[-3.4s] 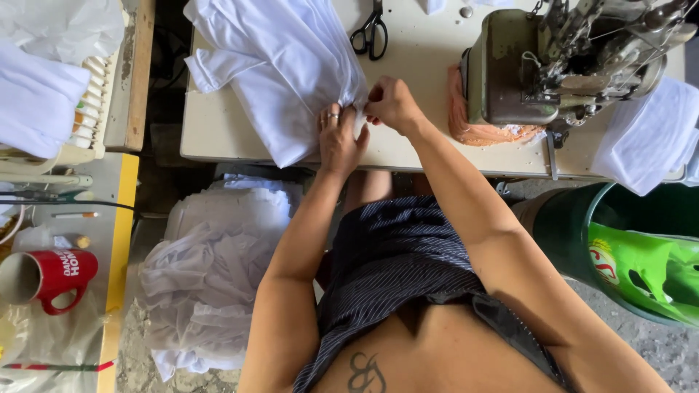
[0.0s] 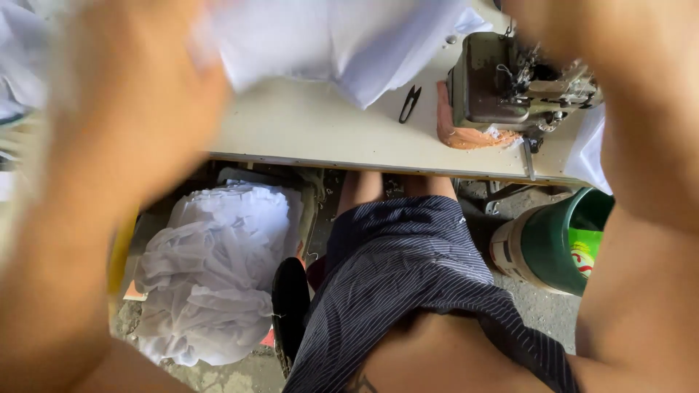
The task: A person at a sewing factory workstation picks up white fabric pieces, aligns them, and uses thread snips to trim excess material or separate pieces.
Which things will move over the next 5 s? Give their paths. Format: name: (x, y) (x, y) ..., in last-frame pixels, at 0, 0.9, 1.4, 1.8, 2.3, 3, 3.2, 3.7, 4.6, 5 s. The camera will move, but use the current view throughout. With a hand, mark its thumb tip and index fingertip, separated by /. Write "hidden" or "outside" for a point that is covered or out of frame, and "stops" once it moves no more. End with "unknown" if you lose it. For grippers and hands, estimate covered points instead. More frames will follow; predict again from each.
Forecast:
stack of white fabric garments: (344, 38) (397, 197) (425, 307) (391, 263) (353, 117) (328, 73) (326, 70) (331, 75) stops
right hand: (576, 226)/(527, 227) (565, 276)/(515, 263) outside/(463, 327) (455, 230)/(435, 254) (346, 13)/(336, 14) (343, 62)/(341, 51) (347, 105)/(346, 93) (407, 100)/(406, 89) (397, 101)/(403, 96) (397, 101)/(404, 97)

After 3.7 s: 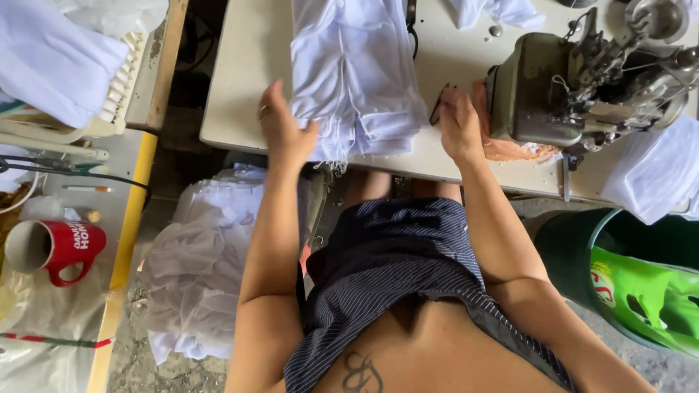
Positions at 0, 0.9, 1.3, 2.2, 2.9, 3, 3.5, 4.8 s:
stack of white fabric garments: (355, 71) (361, 76) (363, 76) (371, 68) (364, 100) stops
small black thread snips: (439, 105) hidden hidden hidden (438, 104) (438, 110) (434, 131) (380, 143)
left hand: (317, 122)/(286, 84) (365, 103)/(359, 111) (405, 126)/(403, 95) (376, 90)/(379, 87) (380, 147)/(369, 139) (381, 144)/(367, 133) (371, 135)/(368, 134) (362, 138)/(363, 136)
right hand: (438, 103)/(437, 91) (427, 105)/(434, 100) (427, 106)/(435, 101) (411, 110)/(418, 106) (438, 118)/(440, 118) (445, 121)/(446, 114) (429, 137)/(432, 135) (382, 152)/(390, 147)

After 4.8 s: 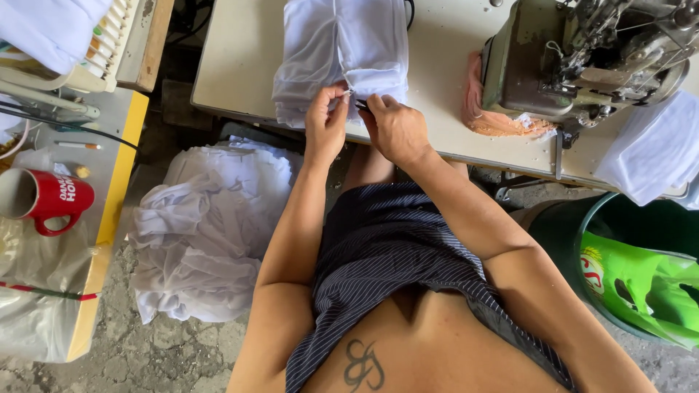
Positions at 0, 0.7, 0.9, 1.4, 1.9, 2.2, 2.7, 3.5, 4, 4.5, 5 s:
small black thread snips: (364, 105) (363, 94) (360, 92) (397, 109) (364, 106) (359, 107) (375, 99) (351, 106) (402, 85) (370, 112) (378, 108)
left hand: (345, 98)/(346, 96) (345, 95)/(347, 95) (346, 96)/(348, 96) (339, 122)/(339, 121) (351, 107)/(353, 108) (353, 110)/(355, 114) (353, 96)/(356, 106) (346, 108)/(347, 113) (351, 123)/(340, 117) (349, 115)/(351, 117) (357, 132)/(352, 135)
right hand: (365, 113)/(373, 108) (364, 103)/(374, 99) (361, 101)/(371, 98) (390, 116)/(401, 111) (369, 113)/(376, 110) (367, 114)/(371, 113) (375, 106)/(385, 103) (360, 110)/(366, 112) (393, 90)/(410, 89) (370, 120)/(379, 113) (374, 116)/(385, 110)

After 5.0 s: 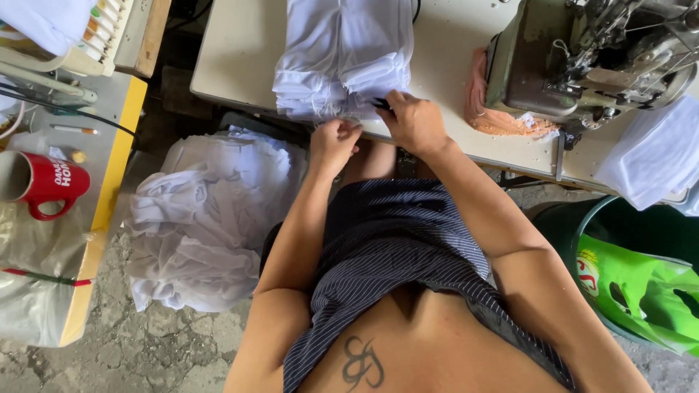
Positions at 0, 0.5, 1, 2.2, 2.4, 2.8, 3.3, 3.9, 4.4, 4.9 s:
small black thread snips: (382, 105) (367, 123) (365, 122) (366, 129) (372, 135) (390, 125) (418, 152) (360, 118) (332, 107) (322, 99)
left hand: (360, 128)/(355, 132) (362, 127)/(362, 129) (347, 115)/(343, 115) (343, 119)/(339, 109) (354, 115)/(348, 106) (358, 137)/(355, 137) (385, 123)/(384, 112) (326, 109)/(327, 106) (322, 113)/(322, 109) (319, 114)/(319, 109)
right hand: (378, 113)/(389, 107) (372, 130)/(377, 126) (363, 128)/(375, 121) (368, 139)/(372, 128) (370, 146)/(380, 135) (385, 135)/(400, 126) (415, 173)/(430, 161) (359, 127)/(364, 112) (337, 112)/(341, 107) (327, 104)/(330, 101)

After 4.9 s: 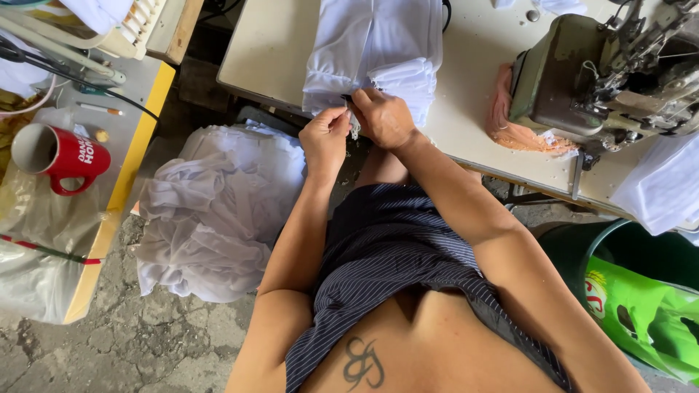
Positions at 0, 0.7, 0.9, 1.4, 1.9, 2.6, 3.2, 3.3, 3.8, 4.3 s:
small black thread snips: (349, 99) (463, 103) (447, 119) (414, 124) (381, 96) (382, 86) (369, 101) (370, 124) (372, 167) (380, 104)
left hand: (346, 114)/(346, 109) (338, 121)/(343, 118) (358, 118)/(356, 108) (342, 100)/(341, 101) (340, 102)/(332, 86) (340, 77)/(340, 82) (328, 91)/(329, 89) (330, 101)/(332, 93) (360, 111)/(348, 114) (347, 119)/(351, 129)
right hand: (354, 104)/(358, 102) (449, 104)/(463, 88) (432, 119)/(442, 108) (401, 130)/(408, 111) (369, 95)/(375, 108) (366, 94)/(377, 98) (347, 102)/(351, 114) (350, 121)/(353, 134) (360, 170)/(367, 166) (376, 111)/(382, 100)

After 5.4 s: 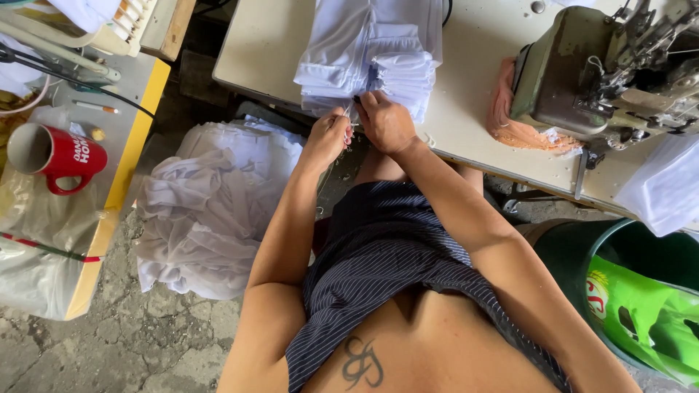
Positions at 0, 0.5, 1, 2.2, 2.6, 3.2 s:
small black thread snips: (358, 102) (360, 105) (356, 102) (352, 105) (346, 108) (396, 135)
left hand: (345, 122)/(351, 132) (344, 125)/(348, 137) (345, 131)/(344, 140) (337, 129)/(342, 142) (340, 131)/(345, 144) (366, 113)/(335, 106)
right hand: (357, 106)/(365, 104) (359, 111)/(365, 105) (361, 107)/(365, 106) (356, 112)/(362, 108) (349, 111)/(355, 109) (389, 140)/(403, 136)

